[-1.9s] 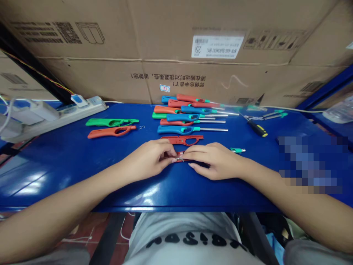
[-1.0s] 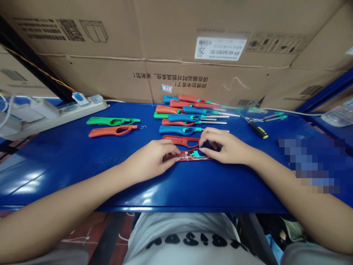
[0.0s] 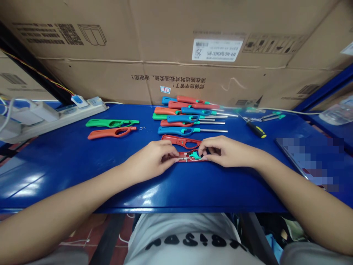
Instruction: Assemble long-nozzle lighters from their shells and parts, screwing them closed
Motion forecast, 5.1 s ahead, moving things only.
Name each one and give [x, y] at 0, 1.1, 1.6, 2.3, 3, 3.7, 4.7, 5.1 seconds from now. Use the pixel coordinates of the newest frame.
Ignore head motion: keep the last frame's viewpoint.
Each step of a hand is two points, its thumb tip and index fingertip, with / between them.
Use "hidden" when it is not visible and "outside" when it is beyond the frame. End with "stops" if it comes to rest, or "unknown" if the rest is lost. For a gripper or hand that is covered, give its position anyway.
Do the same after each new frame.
red lighter body with long nozzle: [188, 157] [190, 157] [188, 158] [188, 157] [188, 149] [185, 153] [183, 147] [180, 142]
red lighter shell half: [181, 141] [188, 149] [187, 154] [187, 154] [188, 147] [185, 152] [183, 146] [180, 141]
teal nozzle collar: [237, 151] [237, 151] [237, 151] [237, 151] [237, 151] [237, 151] [224, 137] [219, 132]
left hand: [178, 159]/[181, 159] [179, 154]/[186, 145] [177, 163]/[182, 156] [179, 161]/[181, 154] [180, 153]/[180, 152] [183, 161]/[183, 157] [180, 153]/[182, 147] [180, 149]/[181, 144]
right hand: [203, 158]/[201, 158] [201, 146]/[197, 142] [197, 162]/[191, 151] [196, 162]/[191, 149] [199, 152]/[200, 150] [200, 155]/[196, 152] [210, 146]/[206, 134] [218, 136]/[218, 135]

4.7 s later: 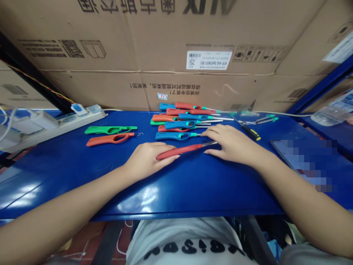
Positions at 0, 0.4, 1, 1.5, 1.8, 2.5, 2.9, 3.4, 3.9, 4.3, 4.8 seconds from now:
red lighter body with long nozzle: [180, 152] [177, 147] [176, 153] [178, 156] [182, 158] [181, 156] [184, 157] [185, 154] [184, 152] [187, 153] [182, 159]
red lighter shell half: [180, 150] [177, 146] [176, 152] [178, 154] [182, 157] [181, 155] [184, 156] [185, 153] [184, 152] [187, 153] [182, 159]
teal nozzle collar: [219, 138] [215, 136] [201, 150] [201, 153] [206, 154] [203, 154] [206, 151] [208, 149] [208, 148] [210, 149] [211, 151]
black and yellow screwdriver: [249, 132] [249, 132] [249, 132] [249, 132] [249, 132] [249, 132] [249, 132] [248, 129] [247, 127] [259, 105] [169, 138]
left hand: [177, 157]/[179, 152] [177, 153]/[178, 148] [178, 160]/[179, 155] [178, 163]/[180, 156] [179, 165]/[183, 153] [178, 161]/[181, 159] [180, 167]/[183, 153] [177, 161]/[180, 151] [174, 158]/[177, 150] [176, 158]/[181, 151] [181, 167]/[185, 156]
right hand: [206, 150]/[202, 138] [214, 139]/[214, 139] [200, 153]/[200, 153] [199, 156]/[201, 157] [203, 159]/[203, 156] [203, 156]/[206, 156] [207, 154]/[205, 151] [224, 130]/[222, 131] [250, 136]/[251, 132] [249, 103]/[252, 107] [173, 144]/[168, 133]

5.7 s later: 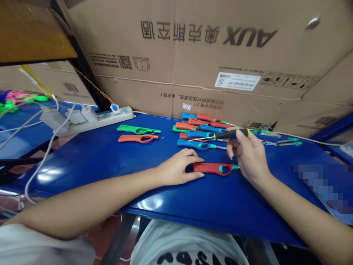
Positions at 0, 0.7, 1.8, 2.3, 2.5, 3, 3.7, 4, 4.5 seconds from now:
black and yellow screwdriver: [227, 135] [230, 140] [227, 141] [230, 140] [230, 140] [233, 140] [239, 146] [239, 149] [225, 135]
left hand: [204, 176]/[207, 163] [201, 152]/[202, 153] [199, 146]/[200, 152] [198, 155]/[200, 150] [202, 155]/[200, 154] [202, 158]/[201, 156] [204, 167]/[203, 171] [208, 177]/[209, 178] [206, 178]/[208, 159]
right hand: [235, 131]/[229, 133] [239, 133]/[231, 137] [235, 135]/[228, 138] [238, 134]/[232, 139] [239, 134]/[233, 137] [242, 133]/[234, 137] [242, 143]/[236, 137] [236, 152]/[239, 131] [217, 141]/[219, 118]

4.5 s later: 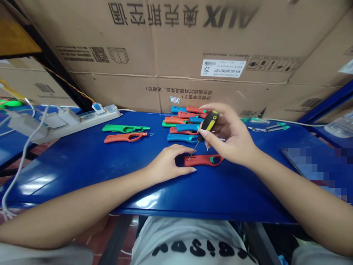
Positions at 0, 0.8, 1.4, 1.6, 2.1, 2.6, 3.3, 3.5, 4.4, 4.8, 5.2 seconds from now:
black and yellow screwdriver: [206, 127] [193, 132] [195, 136] [192, 133] [187, 136] [193, 135] [195, 138] [194, 140] [194, 137] stops
left hand: [195, 170]/[197, 152] [192, 168]/[195, 162] [191, 167]/[190, 166] [192, 168]/[192, 165] stops
right hand: [201, 134]/[201, 109] [192, 143]/[183, 116] [187, 144]/[182, 122] [195, 130]/[181, 116] [178, 136]/[172, 120] [184, 141]/[174, 126] [192, 135]/[182, 120] [193, 138]/[180, 130] [191, 134]/[179, 126] [187, 141]/[179, 124] [191, 134]/[177, 122]

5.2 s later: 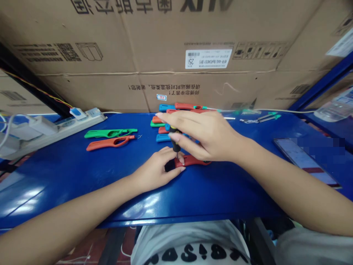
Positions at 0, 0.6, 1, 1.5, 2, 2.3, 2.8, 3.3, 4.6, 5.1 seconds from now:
black and yellow screwdriver: [175, 138] [177, 137] [175, 135] [178, 139] [176, 137] [175, 137] [185, 134] [210, 113] [220, 126] [219, 126]
left hand: [184, 167]/[184, 164] [182, 167]/[184, 165] [182, 167]/[184, 163] [183, 167]/[184, 161] [182, 167]/[184, 164] [183, 167]/[183, 164] [184, 169]/[185, 162] [178, 168]/[183, 152] [167, 136]/[163, 125] [169, 138]/[168, 126]
right hand: [173, 135]/[158, 122] [172, 138]/[160, 124] [178, 129]/[159, 121] [166, 148]/[160, 134] [176, 131]/[158, 128] [173, 132]/[159, 127] [171, 142]/[175, 133] [206, 94]/[206, 110] [214, 127]/[212, 125] [215, 129]/[213, 127]

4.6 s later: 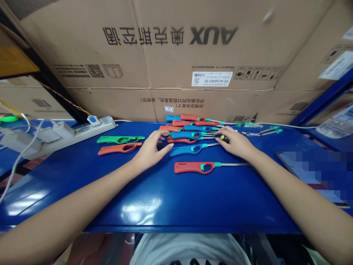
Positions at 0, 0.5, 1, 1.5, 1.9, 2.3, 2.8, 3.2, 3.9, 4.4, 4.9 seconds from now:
black and yellow screwdriver: [223, 138] [222, 138] [224, 138] [228, 135] [228, 135] [227, 137] [220, 131] [220, 130] [224, 133] [221, 125] [220, 125]
blue long-nozzle lighter: [196, 128] [196, 128] [196, 128] [196, 128] [196, 128] [196, 128] [198, 129] [198, 130] [197, 136] [194, 140] [194, 140]
orange long-nozzle lighter: [172, 129] [172, 129] [172, 129] [172, 129] [172, 129] [172, 129] [173, 129] [174, 129] [178, 130] [184, 130] [184, 130]
left hand: [173, 145]/[170, 135] [175, 146]/[173, 135] [175, 148]/[174, 135] [174, 151]/[175, 135] [173, 150]/[175, 136] [174, 151]/[175, 135] [166, 139]/[166, 128] [164, 133]/[163, 127] [170, 136]/[167, 129] [162, 138]/[164, 130] [166, 138]/[167, 132]
right hand: [217, 138]/[215, 136] [218, 140]/[216, 138] [220, 139]/[217, 137] [223, 135]/[221, 134] [223, 135]/[221, 134] [221, 137]/[219, 136] [216, 133]/[214, 131] [217, 130]/[214, 128] [217, 135]/[215, 134] [216, 129]/[213, 125] [217, 129]/[213, 124]

